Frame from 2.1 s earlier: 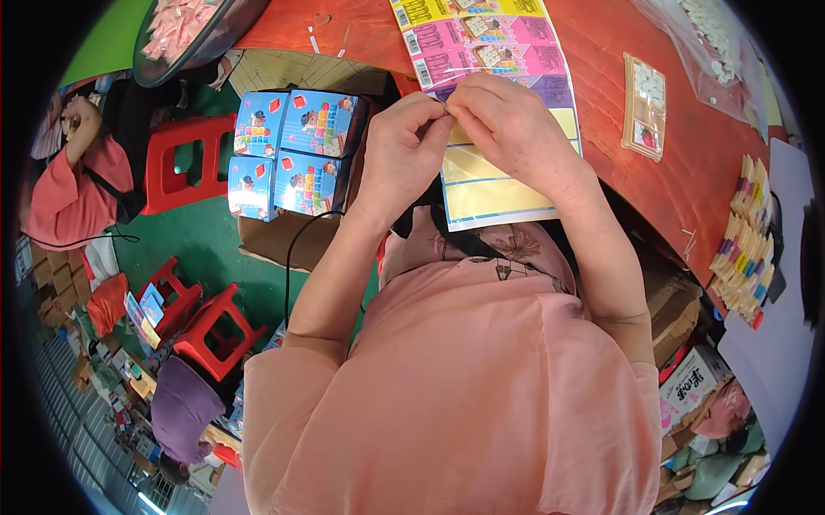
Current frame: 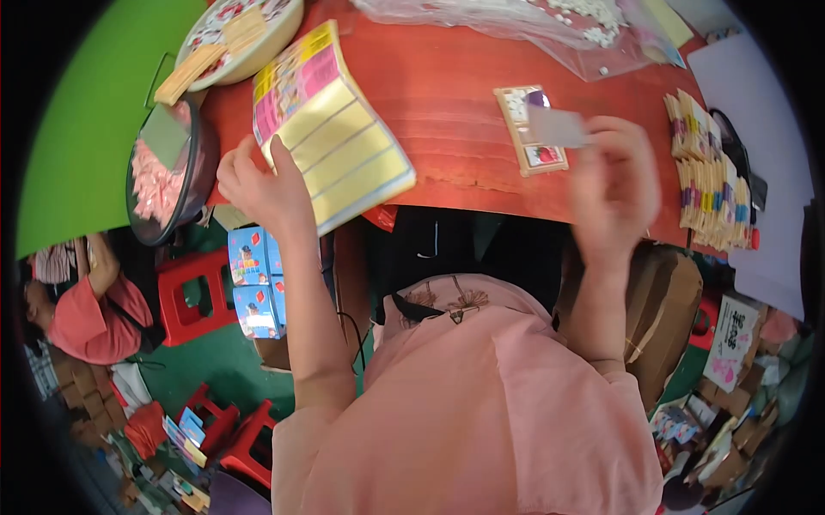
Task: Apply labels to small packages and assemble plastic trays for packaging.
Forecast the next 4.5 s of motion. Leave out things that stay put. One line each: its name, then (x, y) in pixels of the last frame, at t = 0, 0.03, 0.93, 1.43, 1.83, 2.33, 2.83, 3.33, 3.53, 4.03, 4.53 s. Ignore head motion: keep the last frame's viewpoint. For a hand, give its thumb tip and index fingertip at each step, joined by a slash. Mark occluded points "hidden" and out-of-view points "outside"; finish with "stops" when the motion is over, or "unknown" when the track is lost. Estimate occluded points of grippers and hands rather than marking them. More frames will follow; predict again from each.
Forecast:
sheet of colorful labels: (322, 129) (328, 126) (326, 154) stops
purple label strip: (557, 126) (543, 126) (538, 157) (556, 145) (537, 133) (509, 179) (490, 210) (533, 233) (538, 210) (542, 222) (548, 196)
filled candy tray package: (531, 129) (531, 129) (531, 129) (531, 129) (531, 129) (514, 171) (492, 196) (543, 213) (535, 190) (547, 196) (570, 184)
left hand: (283, 142)/(263, 133) (293, 137)/(270, 127) (500, 136)/(508, 117) (506, 143)/(494, 120) (495, 136)/(476, 117) (468, 185)/(467, 162) (479, 213)/(480, 209) (527, 240)/(531, 232) (514, 216)/(519, 210) (527, 225)/(527, 208) (526, 199)/(476, 188)
right hand: (585, 146)/(585, 138) (564, 157)/(567, 148) (583, 149)/(592, 126) (586, 137)/(593, 110) (563, 123)/(564, 109) (539, 181)/(522, 162) (520, 209)/(511, 190) (562, 199)/(564, 180) (618, 215)/(620, 201) (559, 227)/(561, 199) (566, 216)/(577, 193)

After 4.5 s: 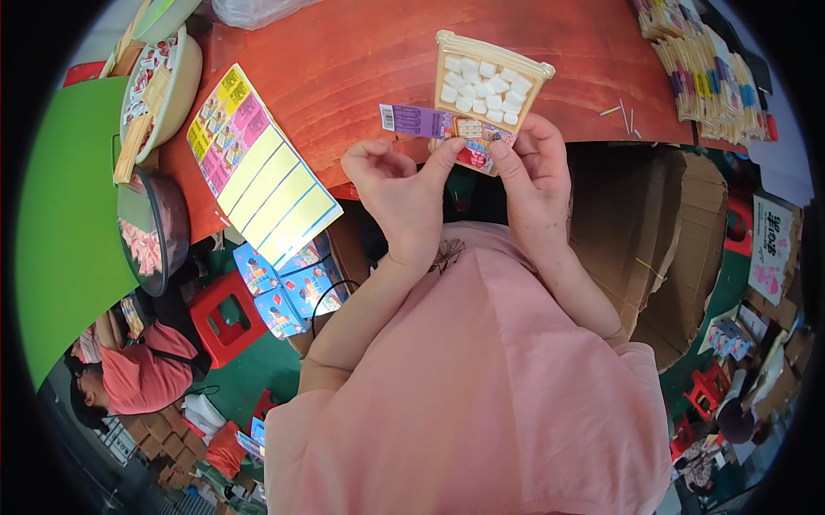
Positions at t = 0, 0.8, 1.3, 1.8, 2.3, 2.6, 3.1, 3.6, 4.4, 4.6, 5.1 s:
sheet of colorful labels: (260, 171) (260, 171) (260, 171) (260, 171) (260, 171) (260, 171) (260, 171) (261, 165) (264, 101) hidden hidden
purple label strip: (462, 130) (489, 108) (518, 96) (683, 63) (722, 78) (724, 74) (731, 76) hidden hidden hidden hidden
filled candy tray package: (486, 106) (481, 92) (506, 80) (675, 38) (721, 64) (725, 62) (732, 68) hidden hidden hidden hidden
left hand: (448, 140)/(389, 148) (483, 121)/(484, 111) (511, 100)/(513, 88) (493, 111)/(494, 89) (470, 150)/(466, 127) (476, 151)/(465, 126) (465, 145)/(460, 131) (249, 214)/(232, 225) (246, 176)/(298, 139) (327, 122)/(347, 109) (425, 147)/(408, 123)
right hand: (496, 145)/(506, 113) (511, 111)/(503, 90) (499, 132)/(531, 82) (664, 81)/(674, 53) (718, 80)/(737, 77) (713, 78)/(727, 67) (657, 66)/(668, 46) (441, 100)/(433, 81) (439, 77)/(417, 62) unknown

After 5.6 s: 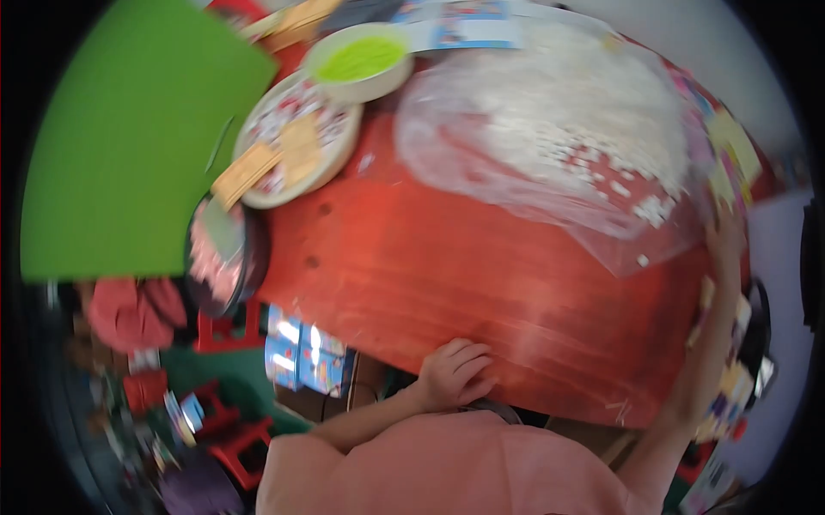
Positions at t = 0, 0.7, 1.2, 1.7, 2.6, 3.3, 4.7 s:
sheet of colorful labels: (726, 161) (689, 299) stops
beige plastic tray (nested stack): (244, 174) (244, 174) (245, 173) (348, 216) (483, 266) (500, 249) (496, 247)
beige plastic tray: hidden hidden hidden hidden hidden (525, 268) (588, 300)
left hand: (492, 374)/(487, 357) (239, 242)/(225, 239) (230, 211)/(200, 205) (334, 277)/(329, 267) (470, 257)/(512, 267) (499, 246)/(511, 237) (493, 241)/(493, 233)
right hand: (713, 217)/(722, 195) (468, 336)/(450, 326) (466, 336)/(452, 326) (453, 329)/(451, 306) (495, 332)/(504, 328) (521, 311)/(524, 316) (510, 305)/(512, 316)

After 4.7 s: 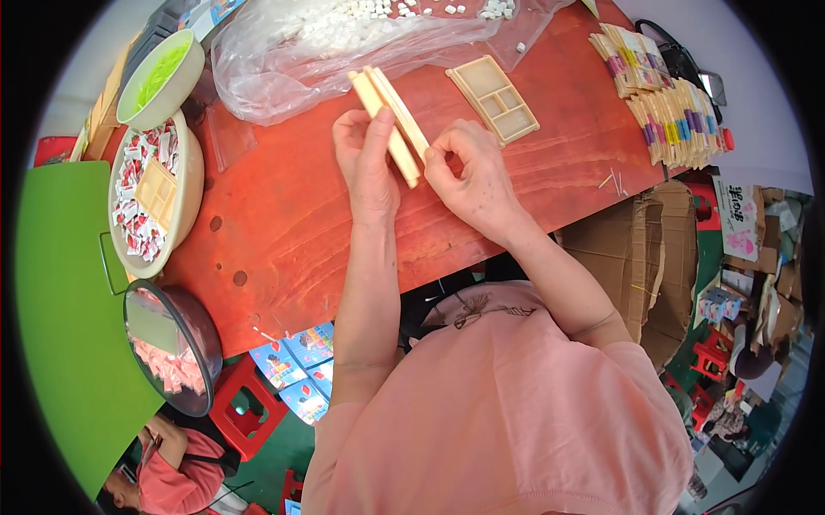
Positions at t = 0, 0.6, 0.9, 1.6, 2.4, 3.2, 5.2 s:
beige plastic tray (nested stack): (383, 126) (379, 129) (389, 114) (351, 144) (311, 193) (349, 200) (312, 204)
beige plastic tray: (494, 99) (494, 99) (494, 99) (494, 99) (494, 99) (494, 99) (512, 99)
beige plastic tray: (401, 113) (453, 113) stops
beige plastic tray: hidden hidden hidden hidden hidden (355, 183) (355, 161)
left hand: (371, 109)/(368, 110) (375, 106)/(373, 103) (384, 108)/(381, 118) (370, 174)/(380, 174) (317, 222)/(328, 222) (369, 226)/(382, 223) (323, 226)/(300, 222)
right hand: (433, 151)/(443, 158) (401, 168)/(405, 165) (412, 149)/(411, 154) (394, 167)/(399, 168) (395, 171)/(409, 176) (393, 216)/(389, 220) (518, 120)/(525, 103)

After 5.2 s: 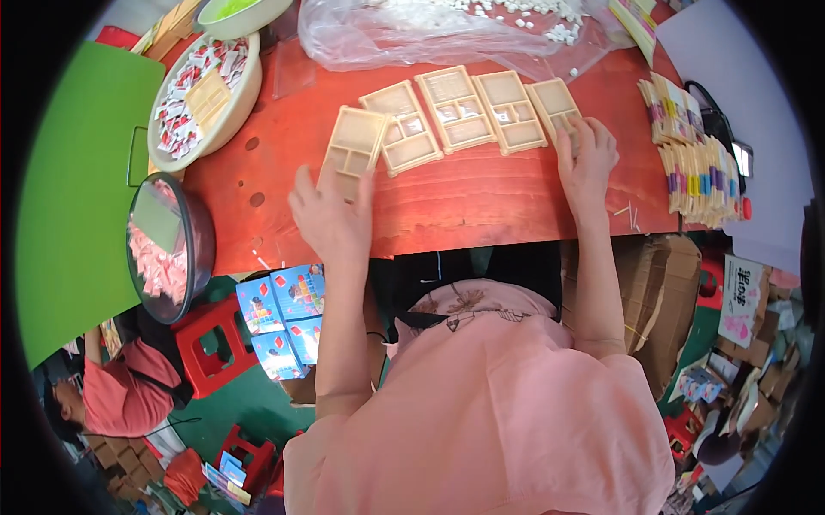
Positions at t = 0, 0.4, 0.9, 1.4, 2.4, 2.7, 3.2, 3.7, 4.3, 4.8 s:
beige plastic tray (nested stack): (352, 152) (336, 150) (344, 134) (343, 120) stops
beige plastic tray: (509, 112) (509, 112) (497, 97) (501, 96) (504, 103) (504, 103) (504, 103) (504, 103) (509, 101) (507, 108)
beige plastic tray: (208, 98) (208, 98) (208, 98) (208, 98) (195, 91) (244, 92) (453, 136) (545, 193) (561, 200) (561, 200)
left hand: (356, 174)/(335, 165) (361, 165)/(344, 164) (416, 159)/(383, 134) (425, 159)/(404, 127) (210, 96)/(196, 106) (248, 95)/(251, 86) (442, 155)/(460, 143) (526, 174)/(523, 171) (506, 158)/(518, 138) (490, 151)/(483, 126)
right hand: (557, 133)/(567, 120) (545, 132)/(554, 118) (499, 120)/(514, 97) (493, 129)/(504, 101) (509, 172)/(506, 153) (488, 172)/(479, 156) (466, 196)/(470, 187) (532, 228)/(540, 232) (576, 147)/(580, 142) (563, 125)/(559, 105)

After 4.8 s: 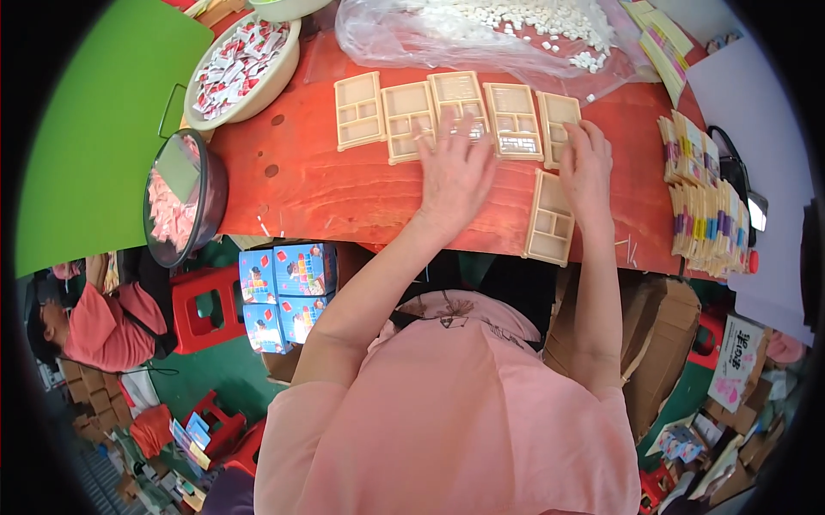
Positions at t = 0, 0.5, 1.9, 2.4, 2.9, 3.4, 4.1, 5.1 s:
thick stack of beige trays: (182, 118) (182, 118) (182, 118) (197, 110) (204, 110) (181, 104) (305, 139) (392, 200)
left hand: (491, 160)/(487, 135) (460, 157)/(436, 116) (155, 122)/(151, 112) (208, 121)/(208, 119) (219, 117)/(203, 112) (184, 113)/(169, 104) (305, 189)/(260, 146) (366, 239)/(344, 183)
right hand: (569, 146)/(568, 125) (493, 161)/(499, 133) (329, 248)/(314, 218) (329, 253)/(316, 225) (334, 254)/(321, 228) (330, 250)/(314, 224) (338, 212)/(340, 156) (413, 193)/(403, 175)

